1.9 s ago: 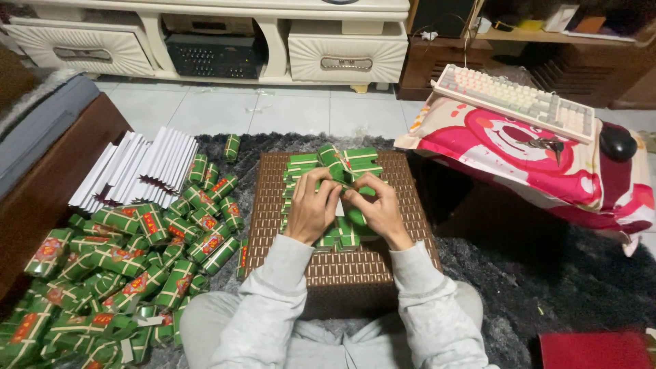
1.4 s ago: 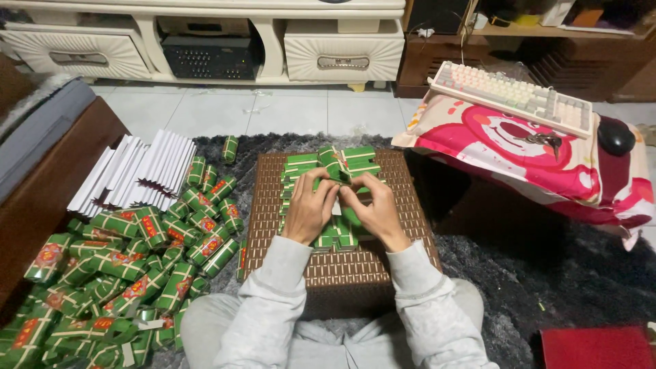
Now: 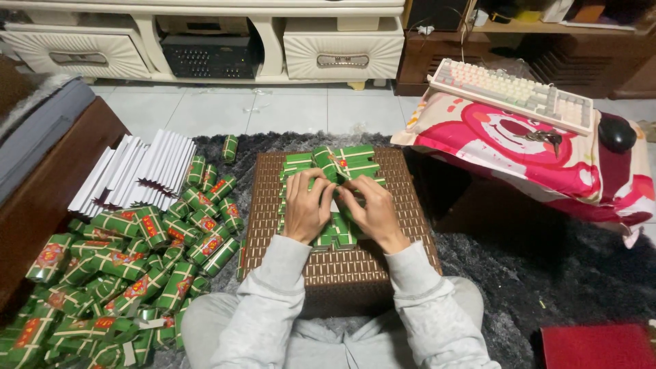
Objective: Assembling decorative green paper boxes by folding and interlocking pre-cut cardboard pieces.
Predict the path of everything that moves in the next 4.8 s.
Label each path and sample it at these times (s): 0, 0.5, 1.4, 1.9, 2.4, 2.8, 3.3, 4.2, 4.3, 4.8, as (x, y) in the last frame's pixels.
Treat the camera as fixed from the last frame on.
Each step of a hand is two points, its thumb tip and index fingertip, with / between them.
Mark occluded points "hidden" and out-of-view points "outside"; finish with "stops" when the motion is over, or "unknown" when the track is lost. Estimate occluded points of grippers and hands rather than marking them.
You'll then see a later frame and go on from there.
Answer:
folded green paper box: (329, 169) (338, 179) (337, 174) (334, 177) (332, 185) (331, 189) (332, 177) (325, 175) stops
left hand: (334, 185)/(328, 188) (327, 190)/(324, 161) (342, 190)/(324, 158) (343, 191)/(322, 162) (325, 178)/(326, 169) (323, 177)/(326, 170) (333, 179)/(332, 175) (331, 184)/(328, 188) stops
right hand: (342, 190)/(341, 188) (356, 177)/(354, 179) (351, 175)/(359, 165) (352, 175)/(356, 163) (345, 179)/(345, 171) (344, 184)/(340, 177) (345, 180)/(341, 173) (344, 176)/(346, 178) stops

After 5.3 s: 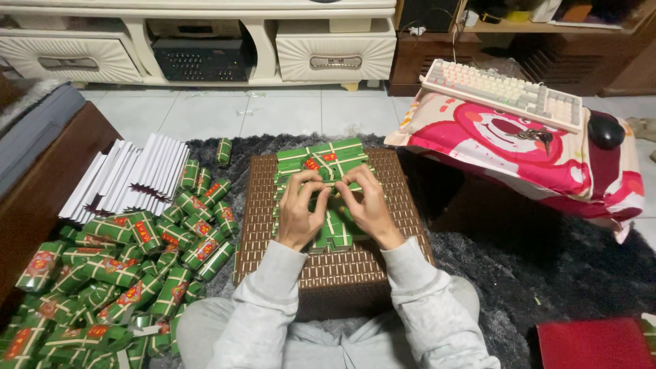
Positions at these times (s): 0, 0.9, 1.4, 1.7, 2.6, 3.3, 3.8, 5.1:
folded green paper box: (321, 173) (320, 172) (319, 172) (319, 173) (323, 184) (319, 185) (170, 208) (196, 298)
green pre-cut cardboard sheet: (323, 199) (323, 199) (323, 199) (323, 199) (323, 199) (323, 199) (327, 193) (335, 177)
left hand: (327, 188)/(326, 191) (327, 188)/(323, 189) (325, 188)/(322, 189) (323, 185)/(318, 187) (343, 210)/(319, 171) (338, 213)/(317, 175) (205, 194)/(220, 163) (293, 187)/(279, 160)
right hand: (337, 184)/(342, 187) (339, 183)/(339, 188) (334, 187)/(336, 190) (334, 189)/(336, 190) (336, 199)/(346, 171) (336, 203)/(339, 178) (359, 191)/(366, 180) (387, 169)/(398, 162)

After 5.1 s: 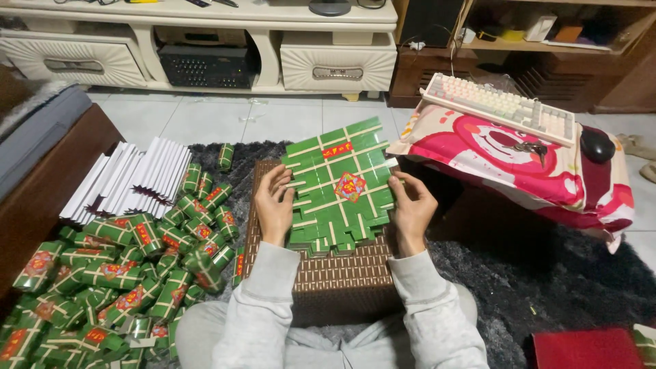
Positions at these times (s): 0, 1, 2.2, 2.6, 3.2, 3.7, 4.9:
green pre-cut cardboard sheet: (339, 182) (321, 156) (321, 150) (315, 140) (321, 164) (316, 163) (331, 157)
left hand: (295, 192)/(283, 166) (319, 195)/(314, 184) (334, 193)/(320, 186) (336, 193)/(322, 190) (298, 186)/(295, 189) (294, 185)/(290, 188) (297, 175)/(294, 167)
right hand: (388, 177)/(398, 170) (371, 158)/(378, 151) (352, 170)/(356, 162) (361, 169)/(364, 167) (367, 161)/(386, 142) (365, 165)/(365, 158) (367, 165)/(371, 153)

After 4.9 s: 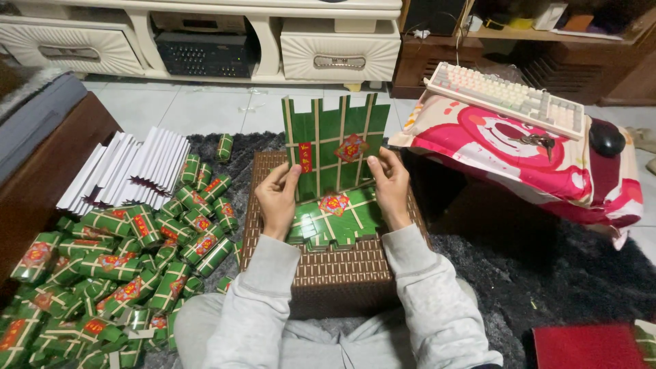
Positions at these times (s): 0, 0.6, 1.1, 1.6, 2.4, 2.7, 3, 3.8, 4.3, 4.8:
green pre-cut cardboard sheet: (334, 149) (321, 169) (317, 170) (318, 170) (305, 171) (303, 172) (304, 173) (302, 173) (303, 177) (331, 167)
left hand: (299, 167)/(296, 158) (311, 187)/(320, 180) (318, 198)/(321, 194) (305, 194)/(311, 189) (336, 203)/(338, 197) (332, 193)/(331, 193) (338, 195)/(331, 201) (334, 197)/(328, 189) (333, 203)/(334, 198) (307, 191)/(312, 184)
right hand: (371, 157)/(374, 145) (367, 177)/(354, 168) (339, 199)/(331, 191) (345, 193)/(343, 186) (338, 200)/(336, 196) (340, 196)/(341, 189) (339, 200)/(345, 196) (340, 201)/(343, 197) (338, 201)/(335, 196) (363, 185)/(360, 183)

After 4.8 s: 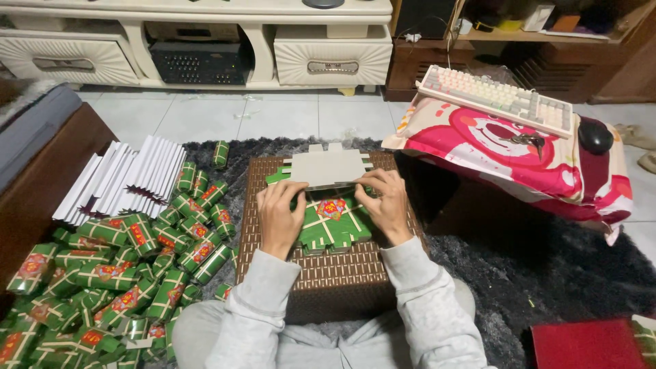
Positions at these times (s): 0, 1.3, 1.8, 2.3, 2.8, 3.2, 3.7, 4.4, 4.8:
green pre-cut cardboard sheet: (326, 171) (337, 172) (336, 174) (335, 170) (318, 171) (315, 171) (318, 168) (339, 138) (321, 137)
left hand: (303, 196)/(308, 188) (322, 202)/(315, 182) (324, 203)/(310, 191) (314, 195)/(314, 189) (316, 197)/(318, 196) (310, 194)/(312, 192) (313, 194)/(312, 193) (318, 192)/(305, 174) (313, 192)/(304, 188)
right hand: (358, 188)/(355, 186) (335, 198)/(330, 191) (330, 199)/(334, 201) (344, 195)/(340, 188) (338, 191)/(343, 177) (359, 186)/(352, 171) (359, 179)/(364, 169) (364, 172)/(361, 174) (351, 183)/(350, 184)

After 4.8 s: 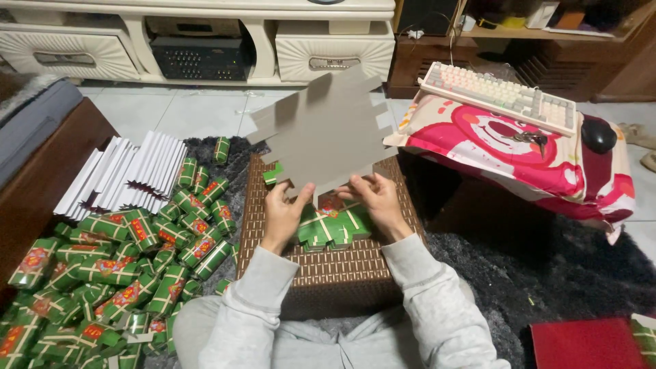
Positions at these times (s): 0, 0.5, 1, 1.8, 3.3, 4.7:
green pre-cut cardboard sheet: (322, 133) (312, 134) (322, 141) (343, 124) (324, 144) (338, 147)
left hand: (314, 189)/(304, 185) (304, 187)/(302, 192) (306, 189)/(304, 188) (290, 179)/(282, 168) (305, 182)/(305, 181) (297, 186)/(302, 191)
right hand: (352, 180)/(351, 181) (366, 166)/(372, 150) (359, 175)/(361, 168) (367, 170)/(365, 169) (375, 172)/(365, 172) (357, 174)/(357, 175)

